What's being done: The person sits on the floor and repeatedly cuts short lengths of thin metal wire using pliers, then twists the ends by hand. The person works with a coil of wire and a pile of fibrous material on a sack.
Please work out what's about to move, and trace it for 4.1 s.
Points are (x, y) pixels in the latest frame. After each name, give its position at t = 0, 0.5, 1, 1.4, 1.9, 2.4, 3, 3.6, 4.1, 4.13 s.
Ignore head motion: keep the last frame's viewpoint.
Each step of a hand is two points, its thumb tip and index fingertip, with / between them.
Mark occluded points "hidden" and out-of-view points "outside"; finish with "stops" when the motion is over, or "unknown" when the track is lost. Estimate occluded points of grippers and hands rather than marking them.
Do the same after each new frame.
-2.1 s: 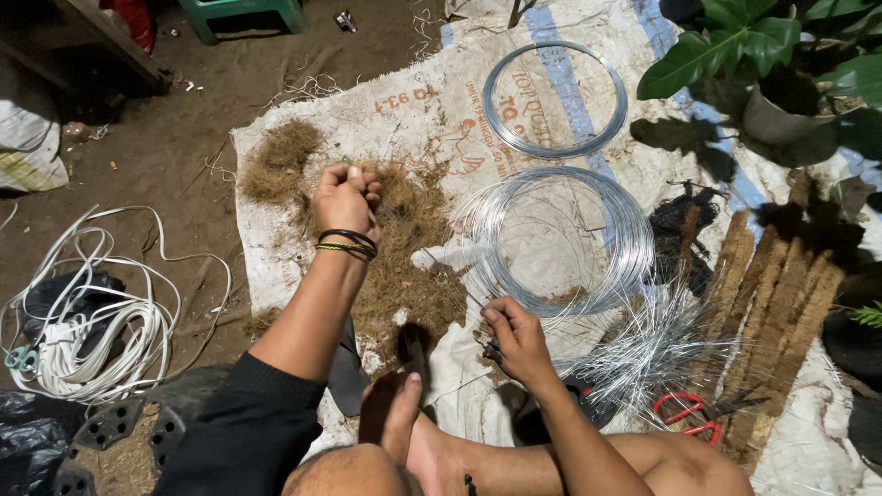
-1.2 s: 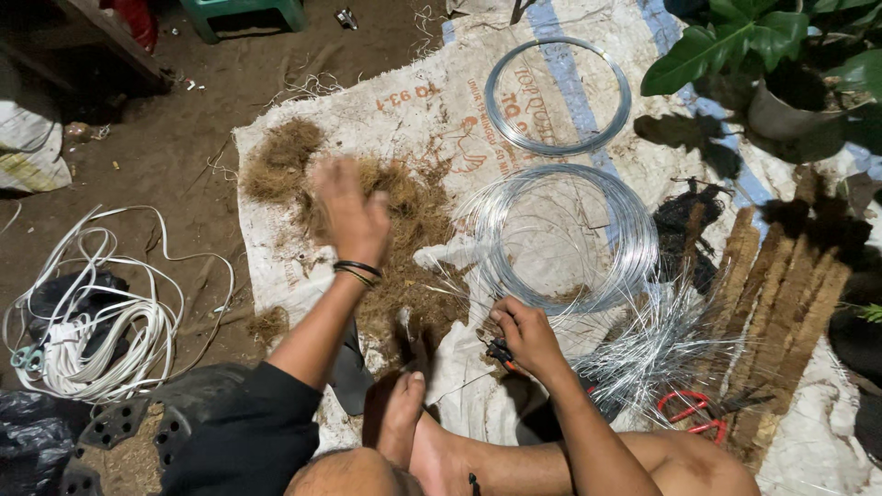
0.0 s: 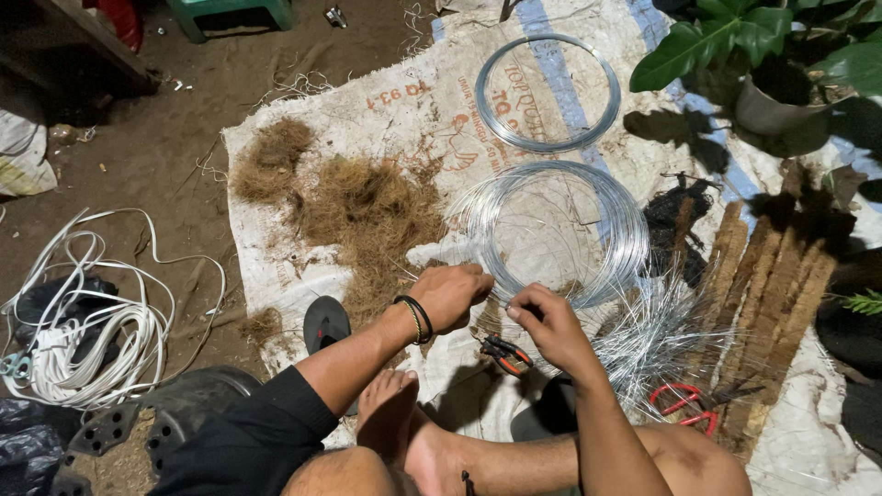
bunch of thin wire strands: (475, 292) (524, 296) (541, 303) (532, 282) (475, 272) (433, 250) (454, 288) (458, 297) (454, 242) (456, 241)
left hand: (468, 299)/(480, 292) (496, 306)/(505, 296) (524, 314)/(524, 319) (527, 292)/(529, 293) (455, 216)/(457, 219) (353, 173)/(353, 176) (343, 211)/(304, 199) (462, 309)/(470, 304) (457, 244)/(459, 242) (458, 246)/(460, 244)
right hand: (511, 311)/(514, 310) (545, 292)/(542, 291) (562, 291)/(549, 292) (551, 295)/(529, 270) (492, 306)/(491, 300) (495, 304)/(494, 303) (493, 309)/(493, 310) (486, 304)/(489, 294) (487, 361)/(497, 336) (489, 363)/(500, 335)

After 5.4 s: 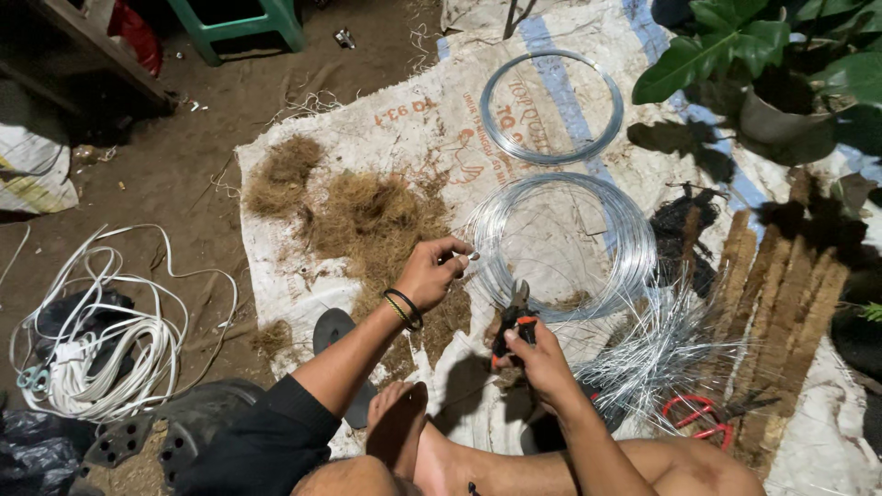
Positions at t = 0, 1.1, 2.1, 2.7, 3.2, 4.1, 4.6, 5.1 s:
pliers with orange and black handles: (515, 321) (510, 314) (500, 319) (484, 332) (481, 368) stops
bunch of thin wire strands: (467, 256) (487, 280) (476, 275) (464, 253) (524, 288) (545, 277) (560, 283) (551, 264)
left hand: (466, 261)/(473, 257) (486, 285)/(489, 284) (474, 288)/(498, 265) (444, 271)/(481, 256) (474, 303)/(514, 296) (495, 336)/(521, 323) (445, 253)/(432, 216) (486, 239)/(498, 250)
right hand: (504, 332)/(497, 327) (496, 328)/(498, 316) (492, 334)/(481, 318) (476, 342)/(479, 329) (556, 288)/(552, 271) (553, 288)/(548, 285) (602, 303)/(601, 286) (669, 318)/(662, 303)

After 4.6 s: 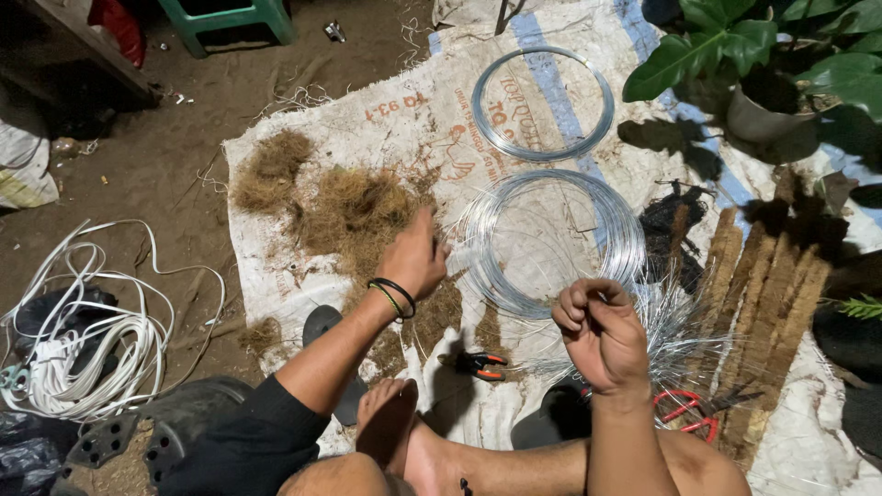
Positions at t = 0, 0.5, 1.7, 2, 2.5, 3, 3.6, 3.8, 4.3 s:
bunch of thin wire strands: (554, 280) (545, 261) (495, 286) (500, 291) (496, 285) (499, 288) (499, 293) (494, 291) (491, 302)
left hand: (439, 249)/(426, 212) (481, 235)/(492, 246) (497, 276)/(485, 264) (506, 285)/(505, 259) (503, 281)/(499, 255) (502, 279)/(500, 268) (500, 285)/(500, 272) (497, 284)/(492, 261) (493, 280)/(489, 288)
right hand: (595, 299)/(594, 282) (662, 314)/(655, 299) (510, 307)/(501, 285) (509, 306)/(500, 287) (499, 311)/(500, 283) (498, 315)/(497, 297) (497, 317)/(495, 301) (496, 315)/(491, 304) (490, 316)/(481, 314)

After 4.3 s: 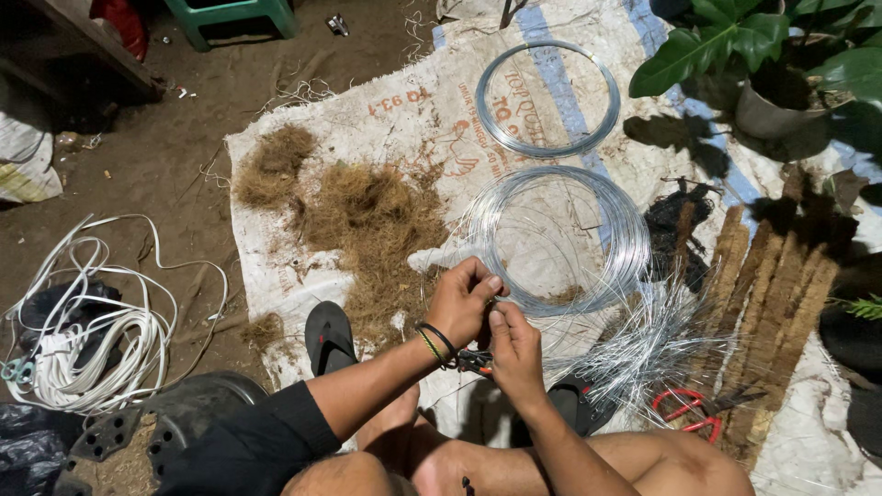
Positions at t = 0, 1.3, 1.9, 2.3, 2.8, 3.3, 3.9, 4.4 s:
bunch of thin wire strands: (495, 299) (400, 255) (486, 307) (493, 302) (500, 297) (516, 299) (561, 309) (499, 299)
left hand: (497, 277)/(493, 285) (311, 166)/(312, 177) (477, 321)/(484, 319) (457, 312)/(469, 302) (467, 305)/(480, 298) (507, 297)/(501, 297) (557, 322)/(560, 326) (501, 265)/(508, 271)
right hand: (494, 313)/(485, 311) (475, 321)/(474, 335) (494, 325)/(494, 323) (510, 320)/(509, 311) (516, 307)/(517, 307) (535, 295)/(533, 291) (585, 304)/(580, 301) (493, 307)/(495, 288)

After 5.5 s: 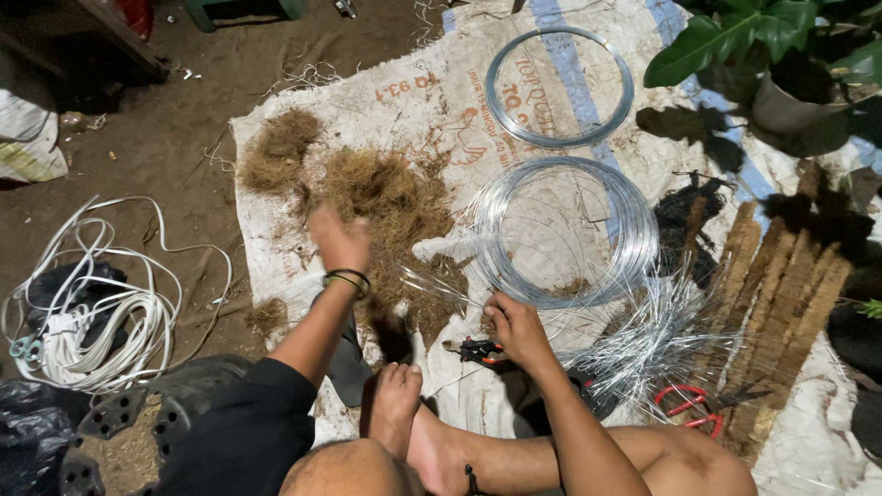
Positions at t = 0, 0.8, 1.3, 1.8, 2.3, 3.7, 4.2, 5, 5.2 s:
pliers with orange and black handles: (478, 351) (478, 351) (478, 351) (462, 331) (504, 292) (510, 302) (512, 303) (483, 325) (484, 348)
bunch of thin wire strands: (448, 288) (430, 236) (458, 220) (467, 227) (477, 247) (501, 274) (508, 277) (466, 239) (465, 238)
left hand: (357, 218)/(332, 201) (420, 216)/(422, 214) (451, 226)/(457, 222) (459, 230)/(463, 225) (474, 250)/(477, 245) (496, 278)/(527, 258) (500, 285)/(535, 266) (467, 246)/(490, 217) (464, 245)/(490, 226)
right hand: (489, 308)/(490, 310) (461, 345)/(470, 338) (492, 355)/(485, 342) (466, 355)/(472, 327) (490, 314)/(486, 309) (492, 314)/(489, 320) (491, 317)/(488, 327) (473, 340)/(485, 324) (484, 332)/(491, 321)

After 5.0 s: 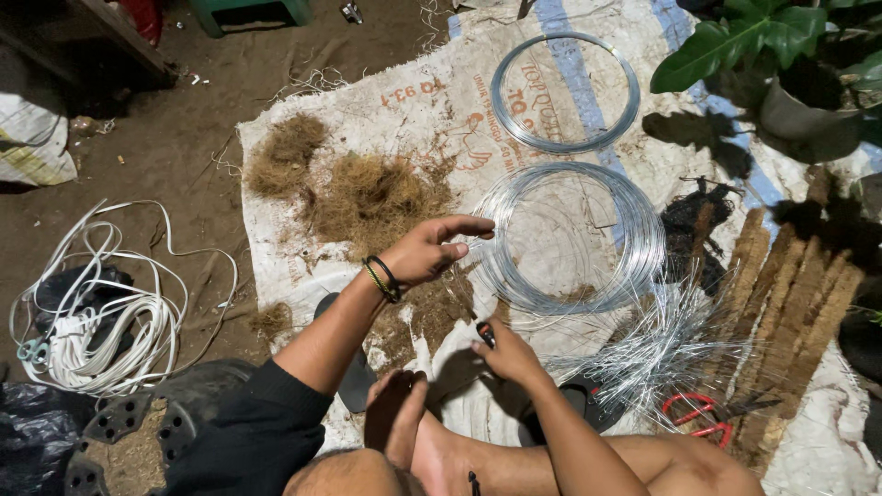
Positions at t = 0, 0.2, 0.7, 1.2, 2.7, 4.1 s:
pliers with orange and black handles: (485, 331) (486, 354) stops
bunch of thin wire strands: (469, 245) (468, 244) (507, 270) (501, 287) (508, 284) (516, 288)
left hand: (470, 252)/(493, 223) (467, 251)/(493, 232) (506, 273)/(535, 254) (499, 248)/(507, 253) (510, 274)/(510, 251) (520, 284)/(513, 277)
right hand: (475, 346)/(487, 329) (486, 337)/(493, 327) (529, 290)/(535, 269) (521, 303)/(517, 300) (509, 310)/(510, 288) (517, 305)/(508, 299)

